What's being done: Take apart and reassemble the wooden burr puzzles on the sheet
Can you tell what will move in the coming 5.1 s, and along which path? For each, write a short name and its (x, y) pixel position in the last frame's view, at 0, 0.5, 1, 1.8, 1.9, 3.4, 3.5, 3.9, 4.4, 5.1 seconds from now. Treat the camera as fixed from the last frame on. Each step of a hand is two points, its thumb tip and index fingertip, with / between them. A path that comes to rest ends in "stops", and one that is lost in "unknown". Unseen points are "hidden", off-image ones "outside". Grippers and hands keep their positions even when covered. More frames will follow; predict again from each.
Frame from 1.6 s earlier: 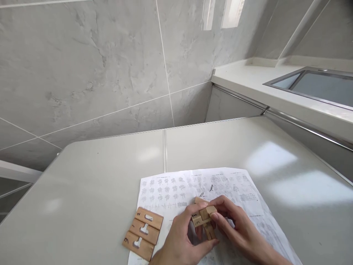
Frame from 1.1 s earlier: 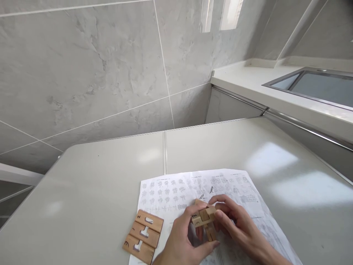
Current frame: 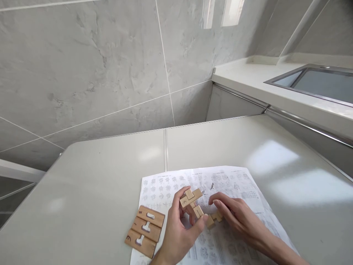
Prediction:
light wooden block burr puzzle: (192, 202) (192, 201) (192, 201) (196, 204) (197, 205) (204, 213) (204, 214) (207, 219) (207, 224) (226, 174)
light notched wooden stick: (214, 219) (222, 209) (220, 203) (213, 204) (212, 206) hidden hidden hidden hidden hidden
left hand: (206, 212)/(191, 189) (206, 211)/(191, 189) (205, 211)/(190, 189) (211, 218)/(196, 191) (212, 219)/(198, 192) (219, 239)/(208, 199) (219, 240)/(207, 199) (222, 249)/(210, 205) (218, 251)/(212, 209) (210, 224)/(199, 192)
right hand: (214, 198)/(210, 210) (223, 185)/(216, 201) (222, 185)/(215, 197) (214, 205)/(213, 204) (213, 208)/(213, 209) (220, 209)/(211, 203) (217, 210)/(208, 204) (215, 218)/(212, 223) (214, 216)/(225, 238) (230, 175)/(230, 189)

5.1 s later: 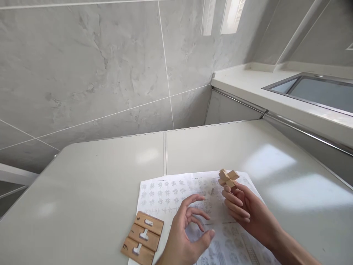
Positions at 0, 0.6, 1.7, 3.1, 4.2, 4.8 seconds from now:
light wooden block burr puzzle: (228, 179) (241, 176) stops
flat slotted wooden piece marked 2: (149, 222) (149, 222) (147, 222) (208, 218) (212, 208) (208, 202)
flat notched wooden piece marked 1: (144, 236) (144, 236) (143, 240) (201, 229) (194, 225) (194, 225)
flat notched wooden piece marked 3: (137, 251) (137, 251) (139, 251) (193, 232) (179, 208) (182, 202)
left hand: (212, 232)/(200, 197) (212, 237)/(216, 221) (154, 230)/(139, 213) (214, 249)/(202, 196) (181, 211)/(176, 207) (181, 206)/(181, 214)
right hand: (231, 180)/(232, 195) (241, 175)/(243, 184) (225, 188)/(236, 203) (218, 197)/(223, 211) (214, 216)/(215, 216) (213, 206)/(209, 206)

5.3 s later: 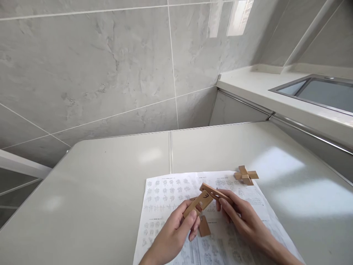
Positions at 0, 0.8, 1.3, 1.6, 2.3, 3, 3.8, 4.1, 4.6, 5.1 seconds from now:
flat slotted wooden piece marked 2: (216, 194) (215, 196) (215, 196) (213, 198) (212, 196) (205, 207) (206, 211) (207, 210) (206, 211) (197, 202)
flat notched wooden piece marked 3: (198, 204) (202, 207) (203, 207) (201, 208) (203, 209) (207, 202) (208, 202) (209, 202) (208, 203) (196, 194)
left hand: (198, 209)/(202, 218) (205, 213)/(207, 227) (206, 212)/(209, 224) (206, 212)/(209, 224) (208, 212)/(211, 225) (209, 213)/(212, 226) (213, 217)/(220, 221) (213, 217)/(220, 219) (211, 216)/(221, 221) (199, 204)/(208, 209)
right hand: (220, 199)/(212, 199) (221, 208)/(211, 190) (222, 206)/(211, 186) (222, 209)/(209, 190) (226, 210)/(208, 191) (220, 216)/(204, 200) (220, 216)/(210, 209) (221, 216)/(211, 208) (220, 217)/(211, 211) (218, 215)/(209, 204)

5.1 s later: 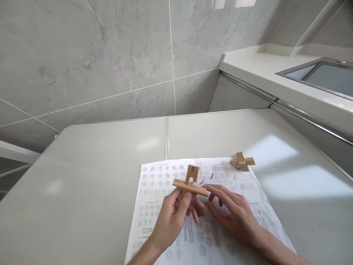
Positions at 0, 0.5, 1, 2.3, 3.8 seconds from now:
flat slotted wooden piece marked 2: (191, 188) (178, 178) (178, 179) (192, 195) (201, 213)
flat notched wooden piece marked 1: (190, 188) (190, 188) (202, 206) (212, 198) (206, 215)
flat notched wooden piece marked 3: (190, 180) (177, 172) (178, 172) (196, 187) (205, 205)
left hand: (193, 190)/(202, 194) (180, 182)/(188, 187) (181, 182)/(188, 190) (201, 199)/(203, 218) (193, 199)/(182, 234)
right hand: (211, 199)/(203, 189) (200, 221)/(190, 191) (205, 219)/(197, 190) (221, 218)/(200, 177) (209, 197)/(207, 206)

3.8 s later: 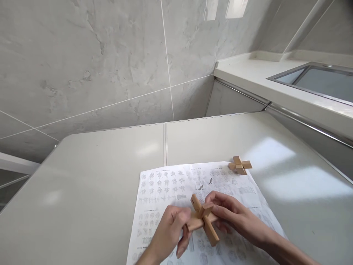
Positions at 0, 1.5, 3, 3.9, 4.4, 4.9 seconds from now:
flat slotted wooden piece marked 2: (201, 220) (220, 164) stops
flat notched wooden piece marked 1: (206, 222) (220, 165) stops
flat notched wooden piece marked 3: (205, 212) (222, 164) stops
left hand: (192, 206)/(183, 243) (185, 193)/(187, 217) (166, 184)/(170, 203) (136, 172)/(140, 183) (140, 170)/(142, 181) (141, 166)/(142, 178)
right hand: (208, 204)/(207, 213) (210, 194)/(223, 207) (205, 203)/(217, 212) (209, 195)/(222, 203) (219, 186)/(227, 197) (239, 164)/(239, 183)

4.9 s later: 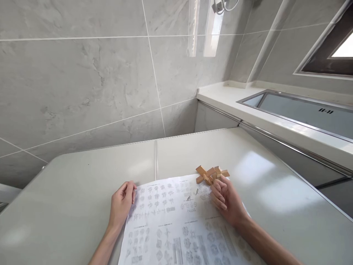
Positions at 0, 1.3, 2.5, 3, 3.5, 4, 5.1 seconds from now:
light wooden block burr puzzle: (220, 174) (224, 175) (191, 229) (191, 232) (187, 220) stops
left hand: (134, 181)/(135, 194) (136, 184)/(136, 197) (192, 251)/(191, 212) (196, 255)/(191, 219) (193, 242)/(184, 206) stops
right hand: (219, 174)/(221, 191) (222, 177)/(218, 189) (186, 241)/(203, 244) (182, 242)/(202, 241) (191, 218)/(190, 223) stops

